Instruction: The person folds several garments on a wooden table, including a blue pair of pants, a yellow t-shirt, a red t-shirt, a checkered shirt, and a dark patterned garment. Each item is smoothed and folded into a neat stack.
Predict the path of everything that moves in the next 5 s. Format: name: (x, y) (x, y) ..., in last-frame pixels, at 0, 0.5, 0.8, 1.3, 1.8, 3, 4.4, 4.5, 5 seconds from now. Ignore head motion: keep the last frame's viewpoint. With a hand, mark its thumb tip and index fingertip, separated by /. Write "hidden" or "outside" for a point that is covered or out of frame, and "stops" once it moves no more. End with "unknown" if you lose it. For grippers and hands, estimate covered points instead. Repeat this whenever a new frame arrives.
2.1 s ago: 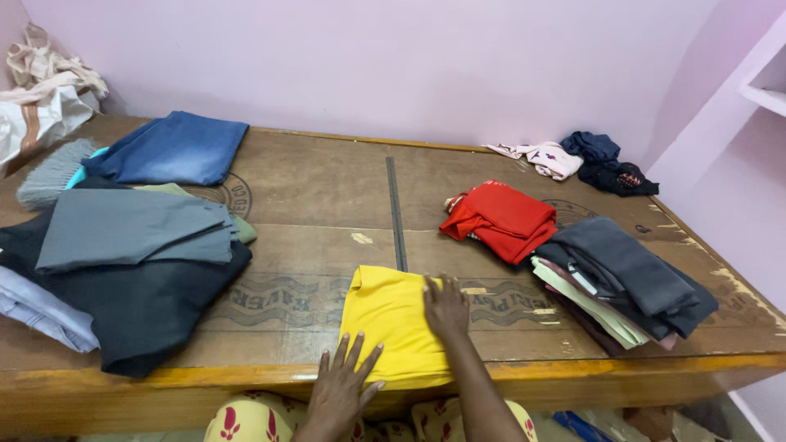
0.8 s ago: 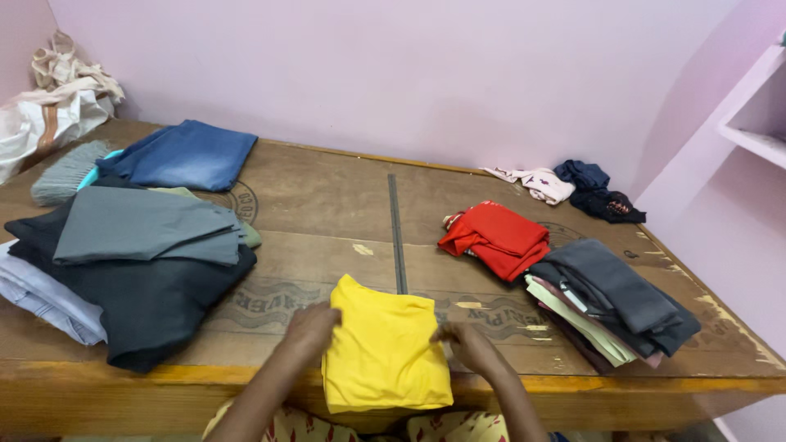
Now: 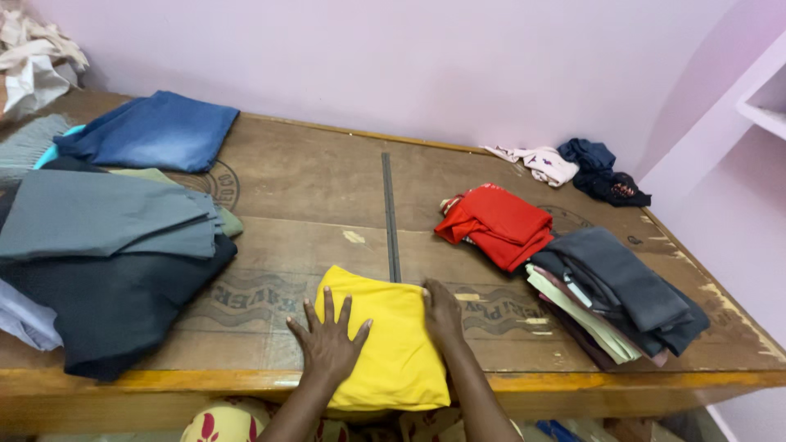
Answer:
left hand: (369, 323)/(344, 295) (370, 327)/(346, 297) (372, 326)/(345, 292) (369, 326)/(348, 297) (348, 329)/(328, 301) (394, 336)/(363, 309) (365, 323)/(332, 295) (394, 347)/(369, 314) (367, 346)/(347, 310)
right hand: (425, 289)/(429, 278) (428, 289)/(435, 290) (436, 290)/(434, 281) (392, 310)/(403, 290) (429, 328)/(444, 306) (380, 334)/(388, 308) (417, 329)/(438, 309) (387, 348)/(397, 315) (381, 348)/(400, 321)

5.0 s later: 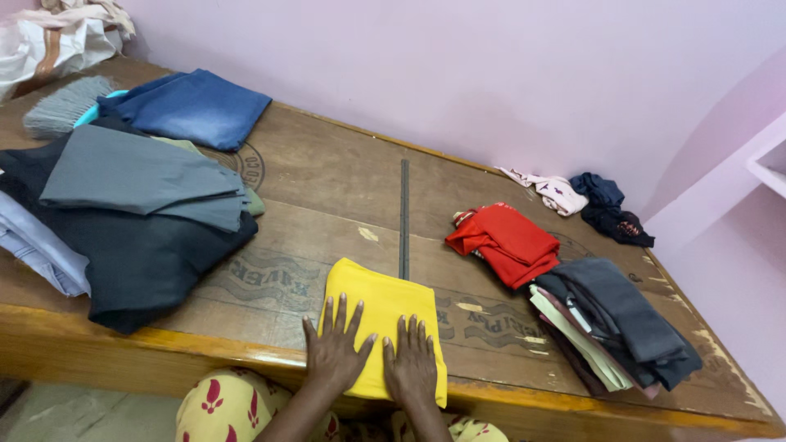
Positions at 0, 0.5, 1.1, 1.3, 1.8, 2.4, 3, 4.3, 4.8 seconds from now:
yellow t-shirt: (382, 333) (382, 333) (382, 333) (382, 333) (384, 335) (312, 158) (157, 198) stops
left hand: (374, 336)/(358, 301) (355, 329)/(331, 296) (340, 344)/(311, 334) (351, 358)/(313, 344) (358, 333)/(339, 311) (295, 138)/(275, 100) (291, 264)/(275, 237) (388, 350)/(386, 338) (383, 341)/(382, 329)
right hand: (386, 341)/(406, 318) (410, 340)/(431, 323) (462, 341)/(480, 327) (460, 341)/(478, 327) (454, 345)/(472, 328) (450, 345)/(469, 328) (457, 351)/(475, 334) (506, 271)/(513, 249) (522, 225)/(522, 216)

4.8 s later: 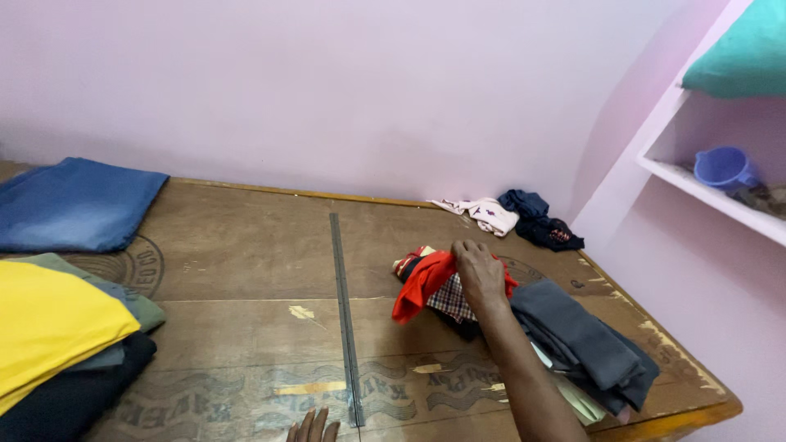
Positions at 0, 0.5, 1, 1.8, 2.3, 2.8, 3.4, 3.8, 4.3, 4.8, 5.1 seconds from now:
red t-shirt with white lettering: (436, 277) outside (287, 388) (310, 430) (310, 430) (326, 434) (348, 414) (345, 419) (349, 420) (353, 413) (344, 417)
left hand: (342, 423)/(339, 409) (344, 401)/(344, 386) (294, 414)/(269, 365) outside/(308, 401) outside/(303, 419) outside/(293, 434) (268, 366)/(267, 362) (332, 365)/(313, 323) (316, 414)/(297, 373) (312, 411)/(291, 371) (320, 414)/(298, 375)
right hand: (461, 262)/(459, 253) (370, 363)/(363, 351) (353, 284)/(345, 280) (342, 405)/(357, 371) (368, 425)/(388, 386) (477, 396)/(487, 367) (433, 391)/(443, 367) (434, 394)/(444, 372) (481, 387)/(498, 366) (530, 399)/(546, 371) (477, 398)/(488, 380)

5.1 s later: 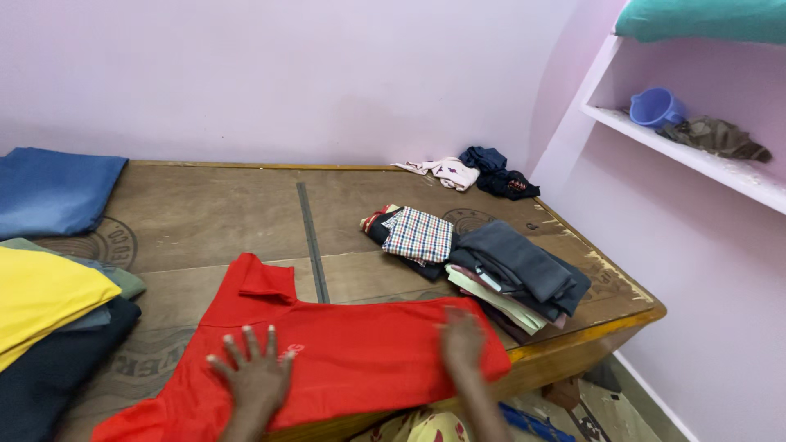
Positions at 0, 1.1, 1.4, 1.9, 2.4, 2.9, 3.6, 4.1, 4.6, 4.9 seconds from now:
red t-shirt with white lettering: (325, 354) (325, 354) (325, 354) (325, 354) (325, 354) (325, 354) (327, 360) (334, 368) (332, 364) (329, 363)
left hand: (299, 352)/(276, 322) (190, 356)/(162, 329) (317, 387)/(293, 361) (233, 398)/(185, 379) (253, 345)/(237, 324) (271, 297)/(278, 269) (249, 264)/(233, 257) (298, 363)/(292, 343) (280, 374)/(265, 341) (268, 372)/(270, 342)
right hand: (441, 328)/(450, 313) (420, 318)/(441, 300) (301, 400)/(311, 365) (441, 338)/(466, 323) (402, 314)/(415, 296) (401, 313)/(415, 296) (401, 314)/(415, 297) (403, 317)/(416, 299) (325, 335)/(354, 314) (325, 317)/(347, 285)

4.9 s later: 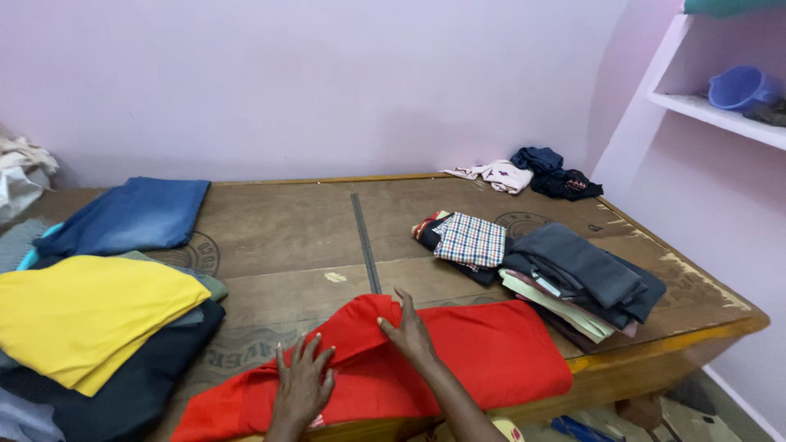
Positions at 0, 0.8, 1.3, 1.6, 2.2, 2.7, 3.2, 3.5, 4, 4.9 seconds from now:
red t-shirt with white lettering: (387, 365) (387, 365) (387, 365) (387, 365) (392, 365) (395, 360) (422, 355) (486, 347) stops
left hand: (332, 371)/(332, 344) (338, 369)/(330, 339) (338, 374)/(330, 342) (310, 369)/(304, 354) (215, 419)/(169, 435) (209, 404)/(203, 394) (270, 319)/(269, 303) (474, 287)/(461, 265) (463, 346)/(446, 315) (447, 370)/(443, 341)
right hand: (381, 321)/(400, 291) (345, 338)/(356, 308) (372, 321)/(389, 298) (408, 322)/(423, 302) (357, 360)/(371, 330) (356, 359)/(369, 329) (351, 370)/(371, 317) (458, 308)/(468, 284) (541, 341)/(573, 323) (499, 329)/(511, 309)

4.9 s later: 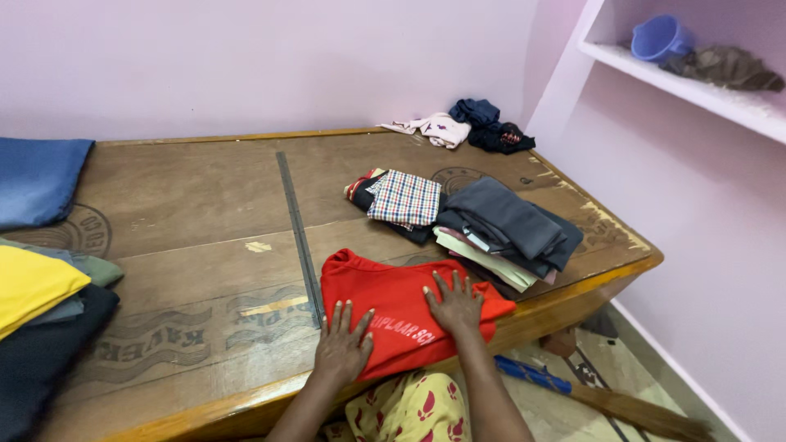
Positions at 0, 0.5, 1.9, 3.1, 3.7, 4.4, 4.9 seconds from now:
red t-shirt with white lettering: (408, 311) (397, 310) (380, 326) (375, 330) (376, 324) outside outside
left hand: (371, 335)/(368, 307) (339, 334)/(312, 315) (402, 361)/(388, 320) (339, 312)/(308, 303) (355, 291)/(349, 291) outside (261, 309)/(258, 299)
right hand: (424, 291)/(437, 271) (369, 303)/(390, 275) (365, 314)/(363, 291) (424, 278)/(434, 260) (417, 281)/(429, 259) (414, 274)/(426, 255) (430, 289)/(436, 267)

